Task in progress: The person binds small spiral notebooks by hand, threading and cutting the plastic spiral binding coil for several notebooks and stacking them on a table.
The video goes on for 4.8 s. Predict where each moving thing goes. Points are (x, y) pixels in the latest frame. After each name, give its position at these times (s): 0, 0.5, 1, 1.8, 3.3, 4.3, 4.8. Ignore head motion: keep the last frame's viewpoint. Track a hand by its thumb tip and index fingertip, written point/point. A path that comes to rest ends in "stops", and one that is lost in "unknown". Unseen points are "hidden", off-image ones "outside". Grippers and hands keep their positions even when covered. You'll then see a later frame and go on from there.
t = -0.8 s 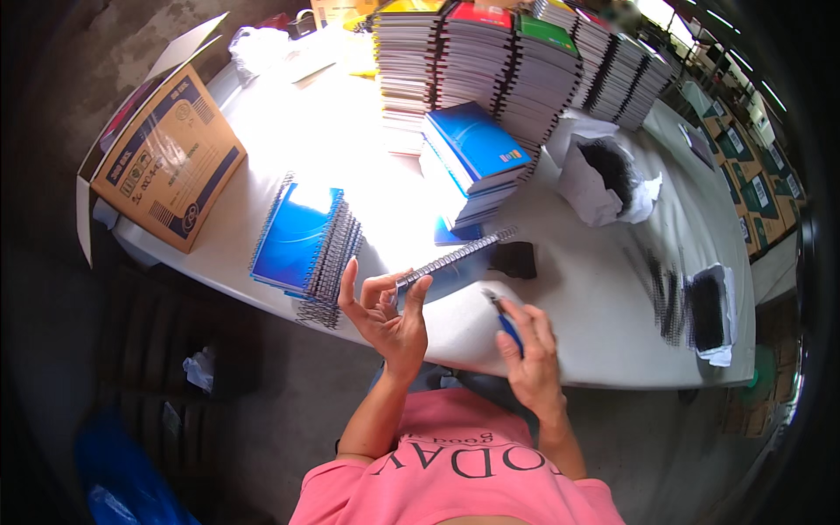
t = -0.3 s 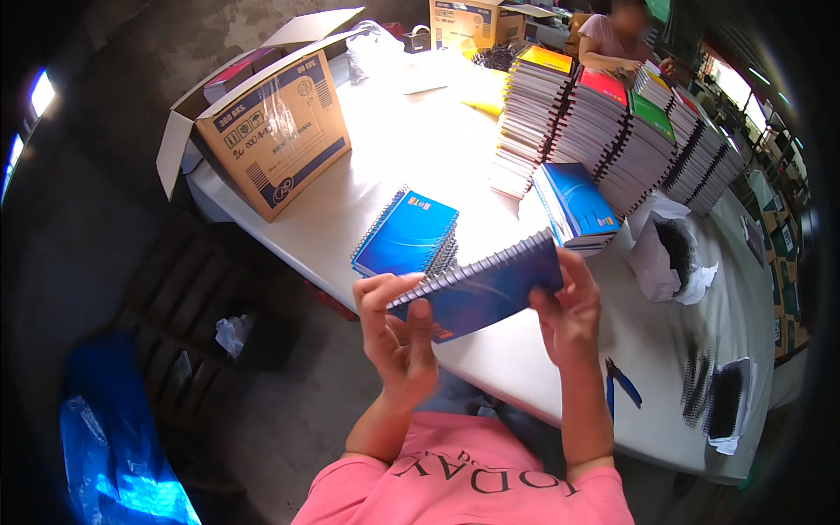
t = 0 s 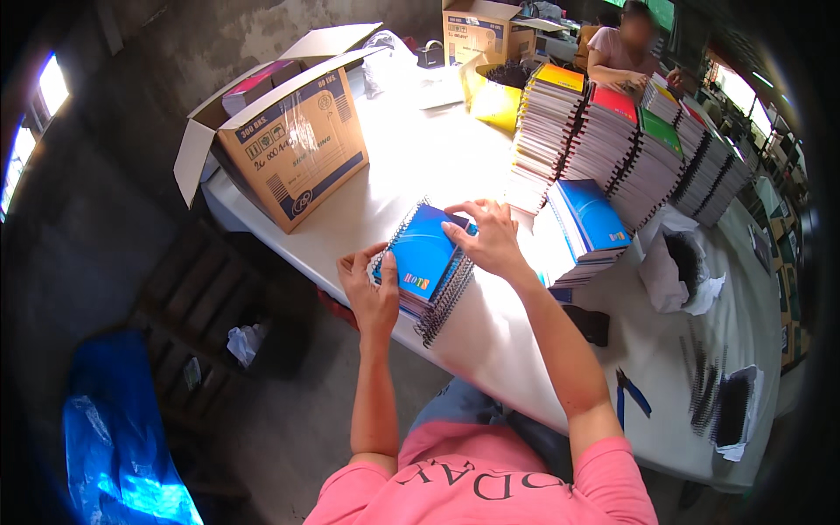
blue notebook with punched holes: (592, 214) (592, 214) (606, 214) (535, 356) (541, 350) (544, 353) (542, 359)
black spiral binding coil: hidden hidden hidden hidden (582, 361) (607, 378) (595, 380)
left hand: (386, 252)/(378, 243) (342, 264)/(360, 241) (534, 299)/(508, 259) (564, 370)/(544, 344) (566, 367)/(552, 341) (563, 365)/(554, 339) (565, 376)/(548, 346)
right hand: (448, 226)/(455, 210) (490, 207)/(499, 184) (622, 234)/(632, 234) (698, 363)/(701, 332) (583, 368)/(581, 362) (584, 372)/(586, 356) (603, 338)/(596, 313)

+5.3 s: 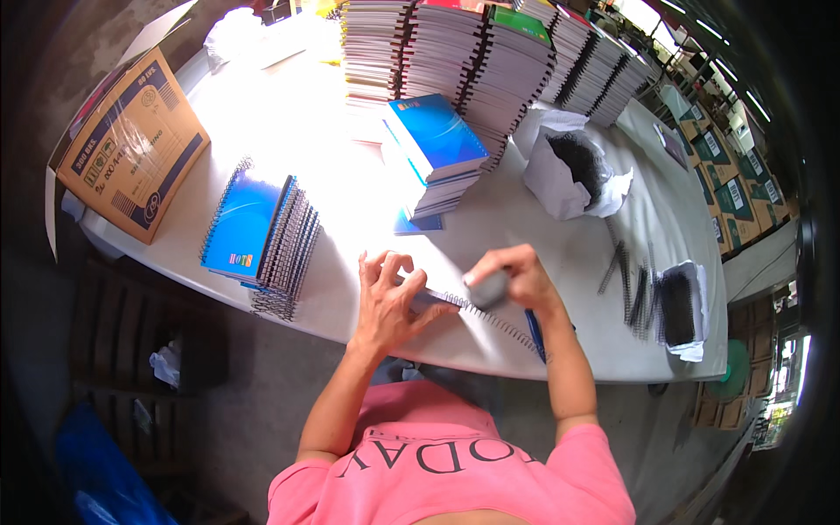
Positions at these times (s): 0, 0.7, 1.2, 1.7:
blue notebook with punched holes: (423, 297) (425, 291) (395, 280) (430, 288)
black rubber pad: (488, 289) (471, 265) (415, 295) (467, 237)
black spiral binding coil: (497, 323) (472, 302) (452, 307) (445, 277)
left hand: (448, 308)/(420, 282) (440, 300)/(392, 257) (432, 300)/(378, 256) (412, 274)/(380, 251)
right hand: (486, 296)/(472, 290) (459, 276)/(446, 265) (429, 271)/(414, 261) (491, 257)/(489, 228)

